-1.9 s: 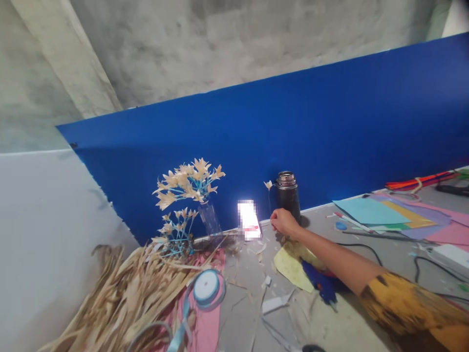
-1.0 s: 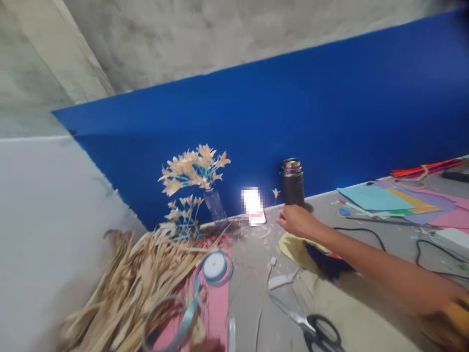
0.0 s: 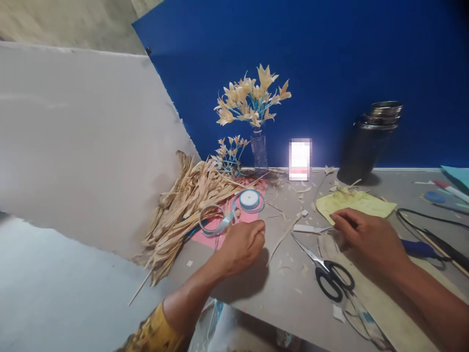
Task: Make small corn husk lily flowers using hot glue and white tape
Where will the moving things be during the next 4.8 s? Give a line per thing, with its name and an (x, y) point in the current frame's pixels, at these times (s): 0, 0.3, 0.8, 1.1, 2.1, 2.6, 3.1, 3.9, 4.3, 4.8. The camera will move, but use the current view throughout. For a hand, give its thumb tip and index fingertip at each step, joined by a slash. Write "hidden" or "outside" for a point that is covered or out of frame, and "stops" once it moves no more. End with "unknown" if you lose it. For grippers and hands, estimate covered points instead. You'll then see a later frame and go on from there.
thin corn husk strip: (281, 239) (281, 239) (276, 207) (301, 229) (299, 242) (300, 242) (304, 241) (320, 233) (314, 235) (313, 238)
left hand: (262, 232)/(260, 249) (285, 242)/(279, 244) (280, 212)/(277, 207) (305, 237)/(299, 233) (310, 246)/(300, 247) (309, 242)/(298, 245) (308, 244)/(299, 245) (231, 200)/(227, 209) (295, 215)/(294, 226) (319, 244)/(314, 258)
right hand: (337, 218)/(334, 224) (334, 218)/(332, 224) (330, 220)/(325, 225) (308, 231)/(305, 235) (306, 242)/(308, 246) (306, 246)/(309, 252) (309, 248)/(309, 251) (323, 225)/(324, 232) (314, 227)/(317, 232) (318, 223)/(310, 229)

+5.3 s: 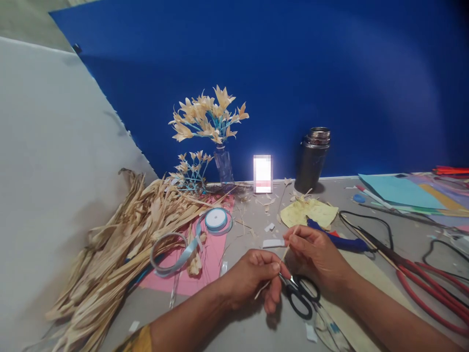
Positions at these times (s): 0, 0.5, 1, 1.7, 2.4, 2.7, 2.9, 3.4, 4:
thin corn husk strip: (280, 267) (281, 272) (273, 265) (268, 264) (279, 260) (279, 256) (275, 252) stops
left hand: (287, 266)/(288, 280) (286, 270)/(287, 289) (276, 267)/(275, 284) (274, 260)/(277, 275) (275, 259)/(283, 253) (280, 260)/(283, 260) (275, 249)/(271, 258) (278, 253)/(270, 257) (280, 256)/(270, 253)
right hand: (287, 237)/(286, 243) (300, 221)/(296, 227) (320, 206)/(327, 226) (279, 240)/(278, 246) (284, 234)/(289, 248) (278, 239)/(285, 255) (274, 246)/(281, 260) (274, 250)/(279, 260) (271, 257)/(278, 268)

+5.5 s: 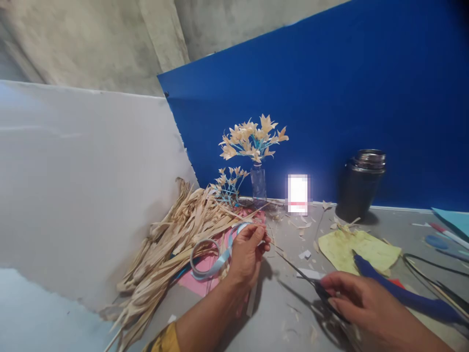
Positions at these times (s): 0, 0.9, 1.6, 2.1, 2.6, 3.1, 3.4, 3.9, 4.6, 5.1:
thin corn husk strip: (270, 238) (298, 267) (279, 248) (279, 251) (288, 265) (293, 272) (301, 272) (303, 267) (302, 273) (306, 268)
small black-handled scissors: (314, 283) (312, 284) (310, 290) (319, 285) (322, 318) (322, 319) (320, 316) stops
left hand: (266, 228)/(263, 230) (302, 267)/(298, 270) (278, 239)/(277, 246) (274, 237)/(273, 245) (292, 252)/(283, 258) (297, 257)/(288, 264) (304, 265)/(296, 270) (290, 256)/(296, 259) (299, 269)/(301, 277) (299, 266)/(295, 268)
right hand: (325, 300)/(321, 292) (310, 295)/(310, 308) (308, 313)/(323, 324) (334, 312)/(332, 303) (352, 335)/(337, 320) (327, 305)/(322, 306) (298, 275)/(298, 269) (306, 269)/(310, 280) (312, 274)/(312, 283) (318, 257)/(319, 276)

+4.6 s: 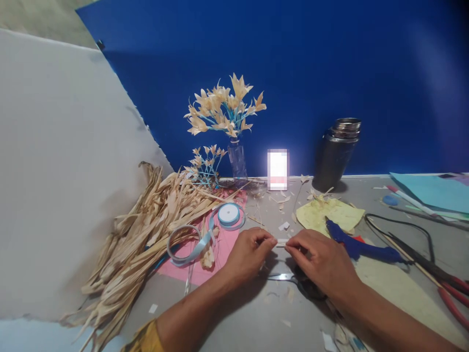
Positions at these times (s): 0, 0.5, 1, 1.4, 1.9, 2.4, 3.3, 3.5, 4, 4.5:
left hand: (277, 242)/(279, 249) (278, 240)/(274, 242) (292, 254)/(287, 263) (272, 228)/(274, 243) (279, 248)/(277, 256) (287, 247)/(278, 248) (278, 250)/(283, 251) (280, 250)/(284, 249) (284, 251)/(282, 256) (285, 250)/(284, 252)
right hand: (290, 245)/(290, 252) (295, 230)/(296, 245) (284, 241)/(287, 249) (284, 246)/(287, 253) (285, 248)/(284, 247) (285, 243)/(288, 249) (282, 252)/(286, 258) (281, 253)/(286, 259) (285, 252)/(290, 260) (285, 251)/(287, 260)

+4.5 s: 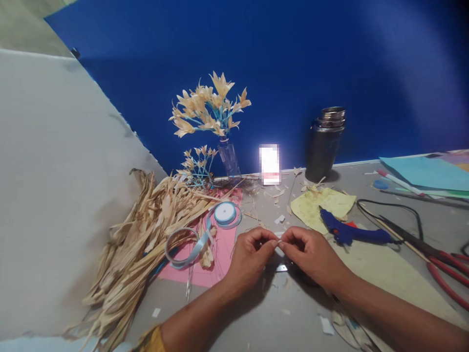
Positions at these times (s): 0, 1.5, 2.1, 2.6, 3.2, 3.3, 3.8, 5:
left hand: (279, 243)/(279, 245) (281, 241)/(272, 241) (280, 242)/(274, 243) (275, 241)/(280, 246) (275, 234)/(269, 238) (274, 234)/(269, 238) (280, 239)/(273, 241) (267, 227)/(265, 230)

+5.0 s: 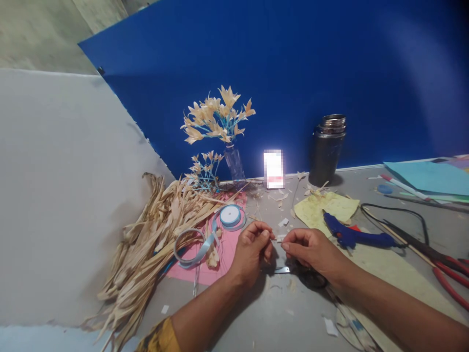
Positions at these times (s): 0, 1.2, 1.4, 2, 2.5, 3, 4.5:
left hand: (271, 228)/(269, 231) (273, 237)/(275, 241) (272, 235)/(276, 237) (286, 245)/(280, 245) (285, 244)/(278, 241) (282, 245)/(278, 241) (280, 237)/(270, 247)
right hand: (280, 245)/(285, 251) (289, 242)/(290, 249) (290, 241)/(290, 246) (284, 246)/(285, 256) (286, 242)/(285, 250) (285, 247)/(290, 258) (278, 245)/(281, 260)

